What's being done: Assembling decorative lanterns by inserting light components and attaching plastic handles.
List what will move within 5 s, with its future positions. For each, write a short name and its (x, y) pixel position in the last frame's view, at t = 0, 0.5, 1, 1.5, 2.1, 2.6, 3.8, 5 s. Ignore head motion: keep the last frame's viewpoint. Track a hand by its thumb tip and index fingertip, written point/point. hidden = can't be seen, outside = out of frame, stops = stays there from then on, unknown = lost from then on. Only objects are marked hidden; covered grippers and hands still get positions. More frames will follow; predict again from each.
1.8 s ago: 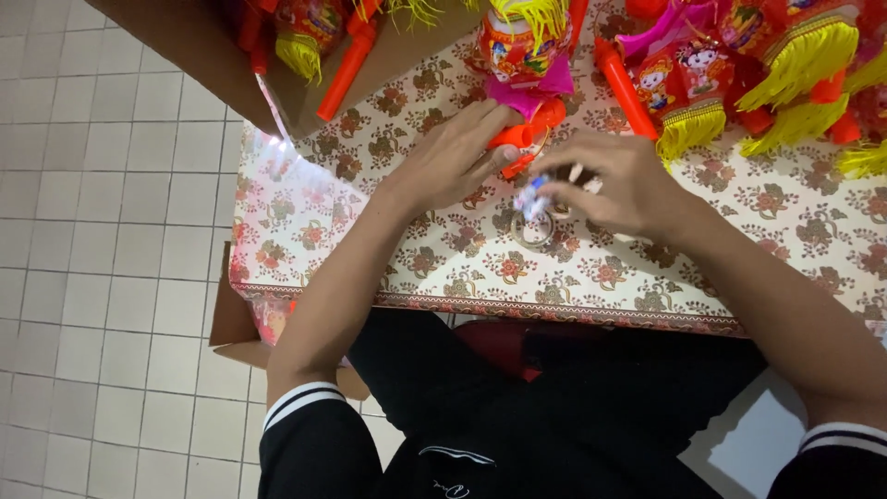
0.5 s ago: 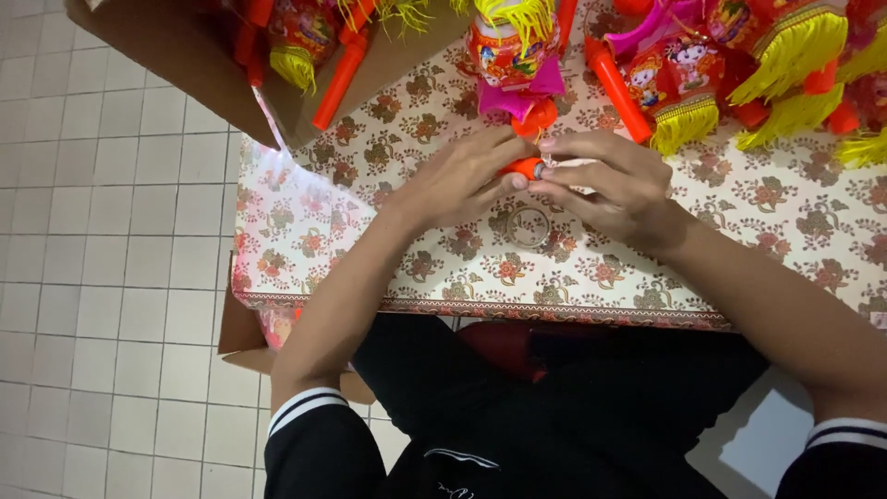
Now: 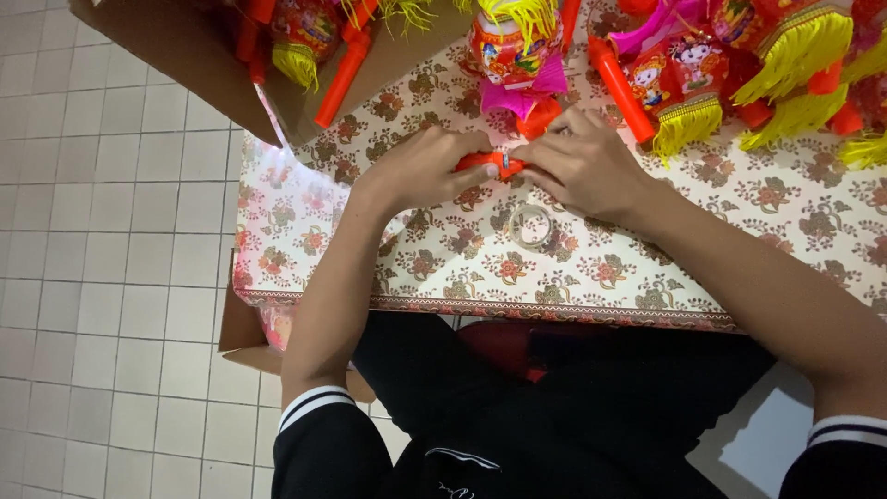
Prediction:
red plastic lantern handle: (488, 164) (510, 157) (517, 154) (522, 141) (524, 138) (517, 139) (511, 131) (532, 140)
left hand: (488, 178)/(488, 170) (504, 167)/(495, 172) (516, 172)/(514, 146) (518, 155)/(513, 125) (502, 137)/(513, 115) (513, 138)/(512, 119) (508, 150)/(497, 127) (512, 137)/(506, 142)
right hand: (521, 169)/(517, 152) (532, 162)/(524, 143) (535, 161)/(534, 143) (544, 144)/(539, 123) (546, 143)/(541, 122) (547, 148)/(541, 122) (550, 134)/(549, 114) (552, 125)/(554, 142)

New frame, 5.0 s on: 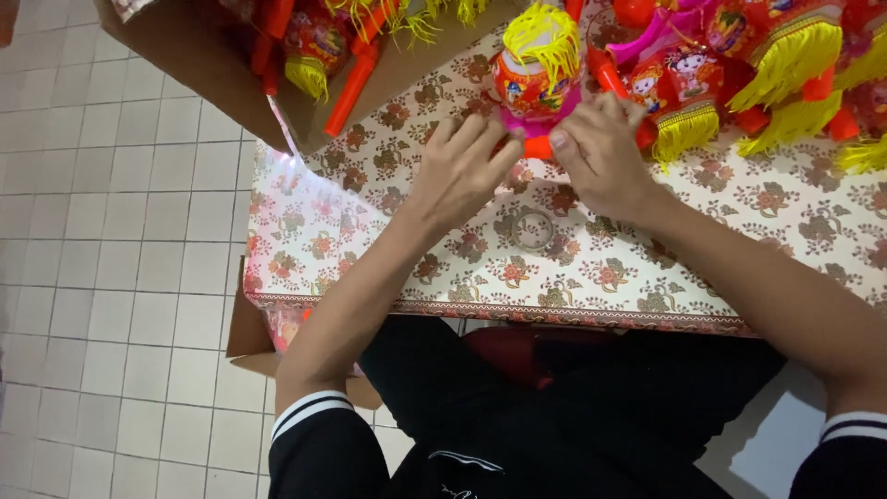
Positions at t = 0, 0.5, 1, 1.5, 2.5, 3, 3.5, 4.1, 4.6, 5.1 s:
red lantern with pink roof and yellow fringe: (538, 76) (532, 71) (525, 133) (550, 116) (559, 109) (562, 103) (563, 107) (535, 66) (551, 58) (551, 58)
red plastic lantern handle: (534, 147) (481, 102) (457, 76) (457, 70) (463, 75) (467, 80) (419, 104) (460, 162) (498, 166) (508, 175)
left hand: (514, 144)/(508, 149) (474, 104)/(477, 85) (461, 103)/(483, 86) (450, 90)/(469, 67) (452, 88)/(468, 114) (459, 96)/(481, 91) (426, 112)/(412, 141) (459, 174)/(444, 192) (501, 189)/(504, 168) (500, 180)/(496, 199)
right hand: (553, 132)/(555, 150) (626, 99)/(595, 96) (524, 195)/(533, 110) (557, 149)/(561, 101) (555, 131)/(561, 82) (552, 127)/(588, 68) (550, 125)/(587, 64) (569, 113)/(554, 66) (512, 174)/(520, 147) (522, 183)/(529, 158)

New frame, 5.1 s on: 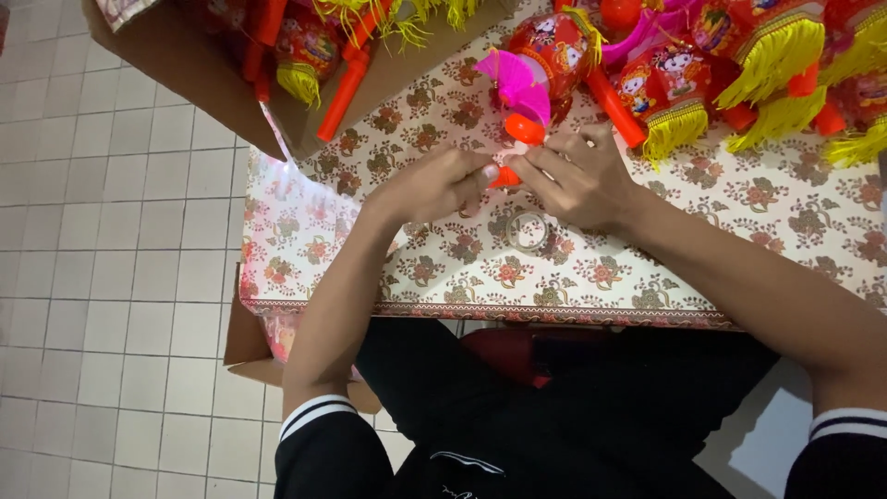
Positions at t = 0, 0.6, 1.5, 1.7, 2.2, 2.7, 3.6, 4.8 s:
red plastic lantern handle: (502, 176) (505, 166) (494, 165) (494, 162) (498, 166) (499, 166) (489, 161) (479, 136)
small blue and white batteries: hidden hidden hidden hidden hidden hidden (525, 160) (528, 226)
left hand: (494, 181)/(491, 199) (495, 167)/(493, 180) (514, 180)/(510, 151) (507, 182)/(503, 157) (509, 189)/(499, 152) (514, 192)/(501, 151) (503, 169)/(509, 154) (512, 159)/(527, 154)
right hand: (516, 183)/(523, 158) (521, 160)/(538, 155) (520, 159)/(544, 160) (520, 161)/(541, 159) (520, 161)/(542, 160) (521, 154)/(535, 165) (514, 163)/(532, 149) (526, 187)/(527, 160)

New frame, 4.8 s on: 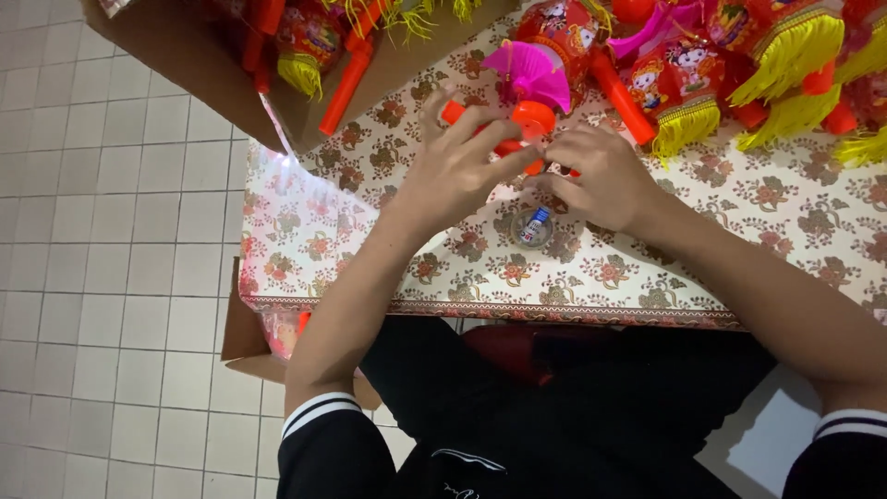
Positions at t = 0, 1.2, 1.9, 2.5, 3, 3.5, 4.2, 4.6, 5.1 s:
red plastic lantern handle: (485, 133) (512, 141) (522, 161) (528, 167) (519, 159) (522, 145) (516, 152) stops
left hand: (518, 157)/(535, 152) (509, 140)/(509, 134) (526, 176)/(525, 152) (529, 182)/(528, 161) (532, 174)/(530, 146) (527, 155)/(521, 129) (526, 171)/(509, 146) (527, 167)/(514, 152) (512, 147)/(508, 155)
right hand: (531, 186)/(533, 158) (595, 183)/(547, 163) (543, 172)/(546, 133) (545, 180)/(552, 160) (540, 177)/(546, 139) (550, 161)/(556, 125) (546, 164)/(559, 140) (538, 168)/(558, 156) (558, 148)/(558, 155)

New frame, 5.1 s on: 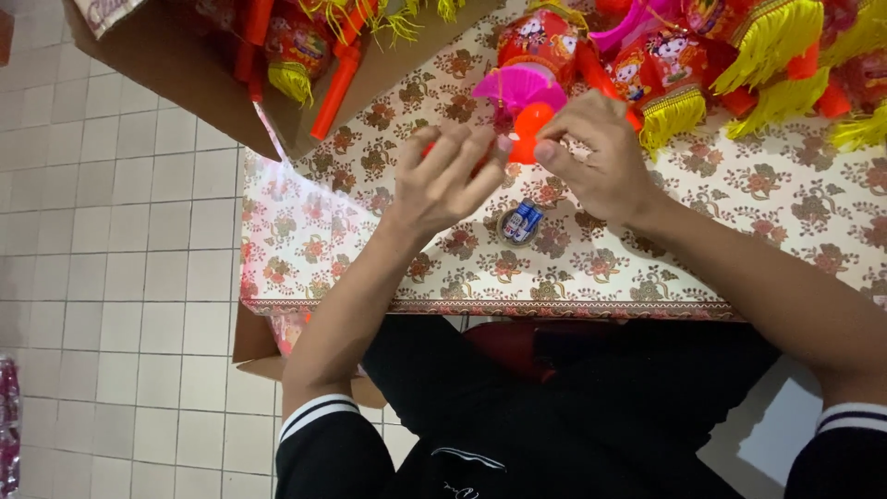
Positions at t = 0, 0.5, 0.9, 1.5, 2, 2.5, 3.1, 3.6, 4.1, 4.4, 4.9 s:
red lantern with pink roof and yellow fringe: (534, 62) (518, 114) (545, 91) (512, 101) (485, 94) (472, 92) (503, 97) (480, 77) (533, 99) (518, 95) (505, 95)
red plastic lantern handle: (502, 150) (435, 85) (431, 77) (438, 121) (417, 118) (408, 116) (433, 126) (414, 113) (446, 136) (433, 132) (428, 127)
left hand: (495, 145)/(492, 153) (428, 105)/(450, 94) (425, 95)/(448, 93) (494, 154)/(472, 85) (445, 130)/(448, 104) (425, 122)/(434, 77) (491, 163)/(459, 90) (486, 145)/(438, 80) (521, 174)/(469, 92) (517, 164)/(461, 100) (508, 160)/(459, 100)
right hand: (541, 144)/(544, 150) (526, 183)/(537, 67) (536, 148)/(581, 39) (570, 124)/(553, 96) (575, 125)/(564, 144) (551, 131)/(544, 160) (545, 148)/(563, 138) (537, 159)/(555, 134) (517, 176)/(580, 132) (545, 165)/(554, 158) (537, 155)/(539, 150)

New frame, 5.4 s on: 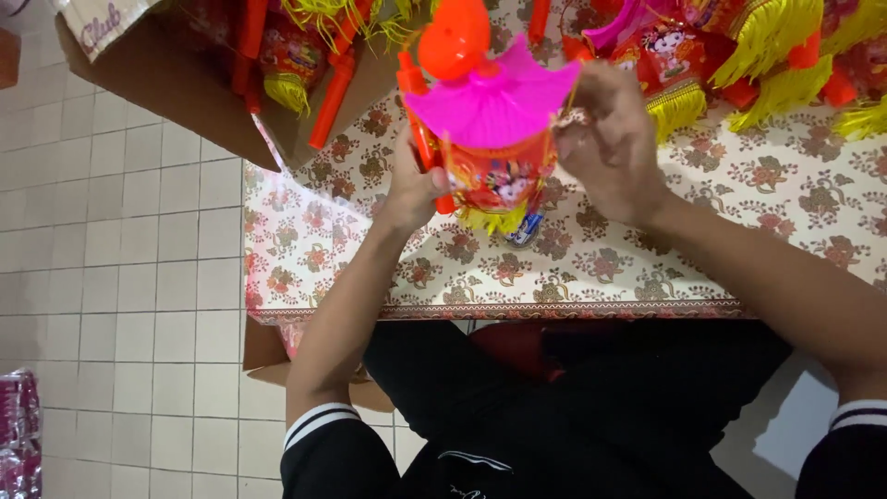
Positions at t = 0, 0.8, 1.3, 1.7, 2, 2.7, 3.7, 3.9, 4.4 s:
red lantern with pink roof and yellow fringe: (495, 139) (454, 170) (433, 106) (450, 104) (419, 89) (438, 86) (477, 91) (447, 80) (475, 93)
red plastic lantern handle: (423, 134) (418, 167) (415, 187) (407, 153) (410, 165) (403, 144) (417, 134) (390, 124) (413, 136)
left hand: (447, 183)/(469, 102) (424, 174)/(435, 83) (416, 160)/(411, 79) (424, 153)/(415, 79) (407, 128)/(395, 85) (413, 138)/(403, 79) (471, 156)/(438, 90) (433, 127)/(414, 73) (476, 149)/(448, 82)
right hand: (554, 132)/(564, 73) (528, 185)/(521, 118) (536, 146)/(509, 173) (535, 171)/(522, 162) (524, 177)/(512, 174) (533, 167)/(515, 148) (523, 187)/(515, 179) (523, 199)/(515, 191) (506, 187)/(520, 213)

